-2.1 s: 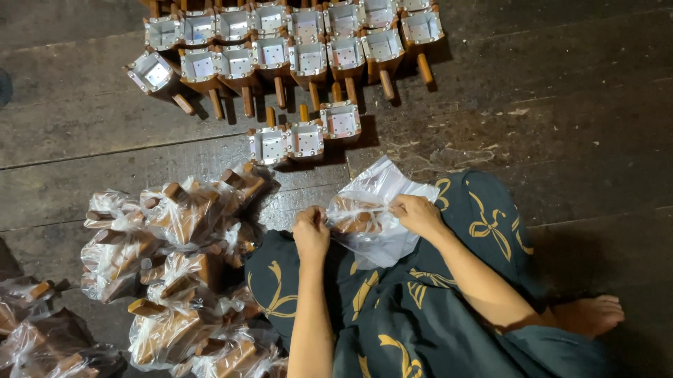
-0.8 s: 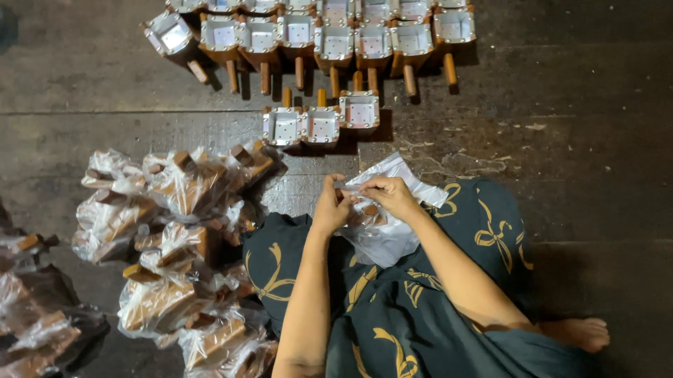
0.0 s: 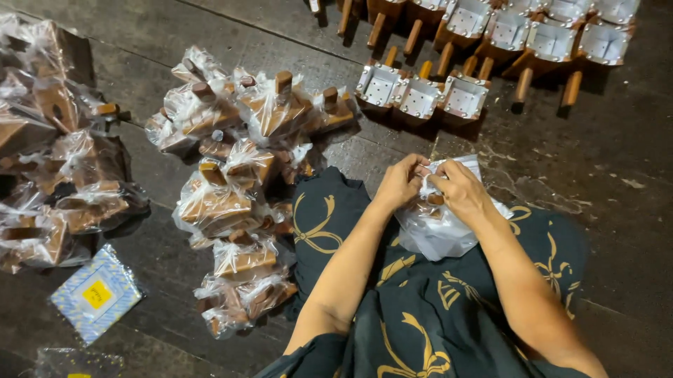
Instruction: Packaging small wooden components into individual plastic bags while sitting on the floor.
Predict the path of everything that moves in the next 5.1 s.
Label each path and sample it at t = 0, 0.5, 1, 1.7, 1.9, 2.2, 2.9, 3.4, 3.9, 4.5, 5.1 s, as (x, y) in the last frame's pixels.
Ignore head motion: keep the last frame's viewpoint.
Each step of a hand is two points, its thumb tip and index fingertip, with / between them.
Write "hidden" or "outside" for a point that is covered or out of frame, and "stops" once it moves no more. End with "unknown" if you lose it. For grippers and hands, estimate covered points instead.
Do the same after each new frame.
wooden component wrapped in clear plastic: (429, 200) (430, 197) (423, 203) (173, 324) outside (260, 340) stops
clear plastic bag: hidden hidden hidden (438, 218) (438, 218) (438, 218) (439, 223) (481, 210) (444, 207) (392, 216) (407, 204)
left hand: (419, 180)/(430, 164) (409, 178)/(412, 164) (435, 202)/(435, 194) (166, 349)/(155, 344) outside (245, 366)/(251, 360) (427, 274)/(406, 192) (419, 240)/(420, 225) (319, 232)/(400, 204) (408, 226)/(396, 227) (338, 195)/(338, 191)
right hand: (439, 184)/(430, 182) (445, 189)/(440, 186) (472, 199)/(473, 184) (477, 190)/(476, 182) (470, 192)/(471, 183) (479, 186)/(480, 176) (441, 247)/(427, 246) (538, 205)/(571, 181) (536, 198)/(565, 189) (406, 223)/(413, 220) (473, 212)/(478, 210)

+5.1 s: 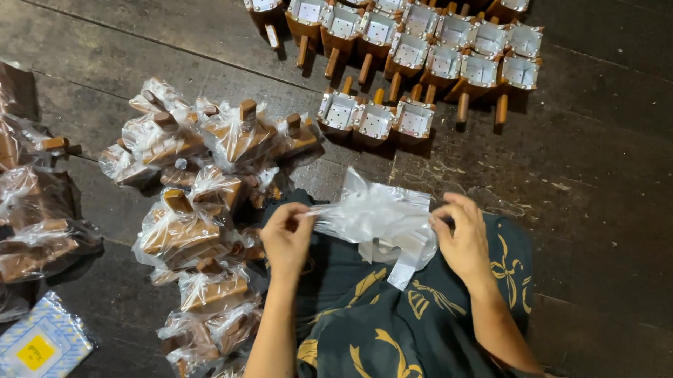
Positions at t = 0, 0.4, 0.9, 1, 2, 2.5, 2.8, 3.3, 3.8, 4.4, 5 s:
clear plastic bag: (373, 218) (354, 198) (378, 217) (382, 224) hidden hidden hidden (382, 197) (398, 191) (390, 205) (414, 205)
wooden component with metal top and handle: (414, 122) (414, 122) (414, 122) (414, 122) hidden hidden hidden (426, 179) (436, 205) (393, 200) (424, 206)
left hand: (308, 215)/(308, 211) (360, 223)/(366, 216) (335, 245)/(342, 237) (345, 254)/(350, 245) unknown
right hand: (432, 220)/(437, 218) (390, 220)/(391, 223) (421, 172)/(424, 159) (420, 157)/(424, 134) unknown

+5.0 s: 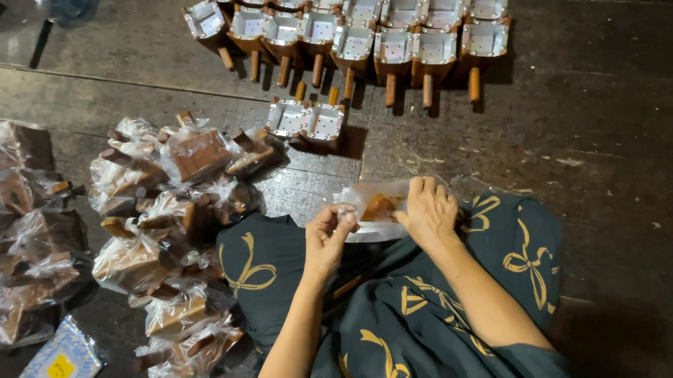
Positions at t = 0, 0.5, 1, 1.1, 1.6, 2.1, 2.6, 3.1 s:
left hand: (353, 215)/(355, 211) (347, 219)/(349, 220) (349, 197)/(354, 202) (344, 191)/(350, 195) (369, 191)/(365, 176) (375, 207)/(363, 180) (365, 200)/(355, 181) (360, 196)/(365, 190)
right hand: (399, 215)/(417, 190) (433, 204)/(439, 207) (411, 173)/(406, 174) (402, 179)/(402, 176) (380, 179)/(376, 176) (380, 180)/(373, 173) (378, 201)/(370, 201) (380, 201)/(370, 196)

